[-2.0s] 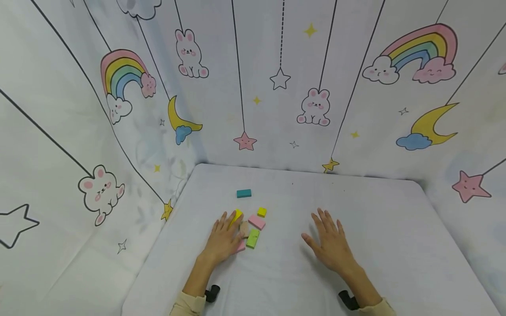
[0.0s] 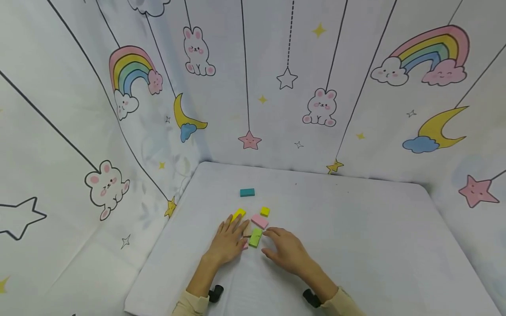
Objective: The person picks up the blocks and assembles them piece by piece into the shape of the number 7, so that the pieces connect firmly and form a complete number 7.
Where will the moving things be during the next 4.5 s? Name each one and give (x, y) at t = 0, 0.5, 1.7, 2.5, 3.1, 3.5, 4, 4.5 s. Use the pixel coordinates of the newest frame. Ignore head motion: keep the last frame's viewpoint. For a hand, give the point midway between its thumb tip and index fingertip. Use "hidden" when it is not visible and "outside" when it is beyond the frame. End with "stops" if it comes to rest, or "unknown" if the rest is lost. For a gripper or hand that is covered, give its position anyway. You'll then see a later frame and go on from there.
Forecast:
lime green block: (255, 238) (255, 238) (255, 238) (256, 239) (261, 239) (264, 239) (267, 240) (270, 241)

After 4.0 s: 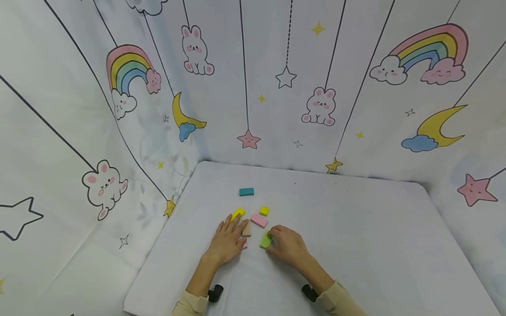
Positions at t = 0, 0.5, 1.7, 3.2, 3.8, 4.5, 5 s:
lime green block: (266, 240) (269, 240) (279, 242) (293, 247) (296, 250) stops
right hand: (269, 244) (272, 246) (282, 247) (297, 253) (301, 255) stops

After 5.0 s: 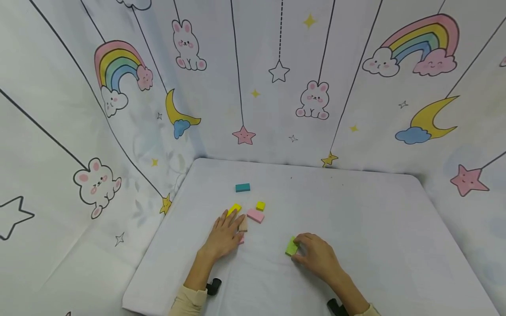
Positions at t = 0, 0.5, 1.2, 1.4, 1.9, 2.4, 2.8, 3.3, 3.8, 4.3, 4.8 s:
left hand: (243, 225) (245, 224) (254, 228) (260, 230) (278, 241) (286, 246) (289, 244) (293, 243) stops
right hand: (296, 252) (296, 252) (290, 242) (288, 235) (278, 224) (268, 218) (264, 215) (256, 214) (252, 214) (253, 215) (256, 215)

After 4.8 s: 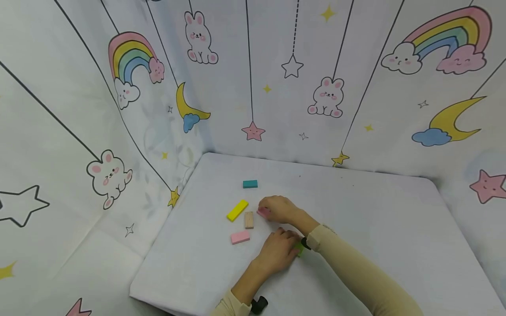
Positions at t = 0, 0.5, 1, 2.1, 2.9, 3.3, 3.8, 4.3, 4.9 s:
pink block: (263, 212) (268, 213) (274, 213) (290, 212) (299, 215) (302, 216) (305, 220) (306, 222) (306, 225)
right hand: (264, 213) (269, 214) (274, 217) (290, 215) (298, 218) (302, 220) (305, 222) (305, 224) (305, 227)

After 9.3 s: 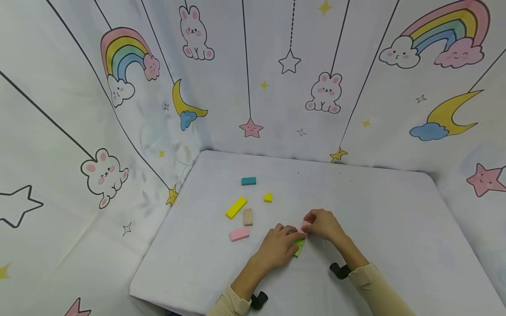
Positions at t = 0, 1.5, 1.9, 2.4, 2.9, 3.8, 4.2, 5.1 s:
right hand: (306, 226) (306, 220) (294, 212) (273, 208) (260, 206) (248, 216) stops

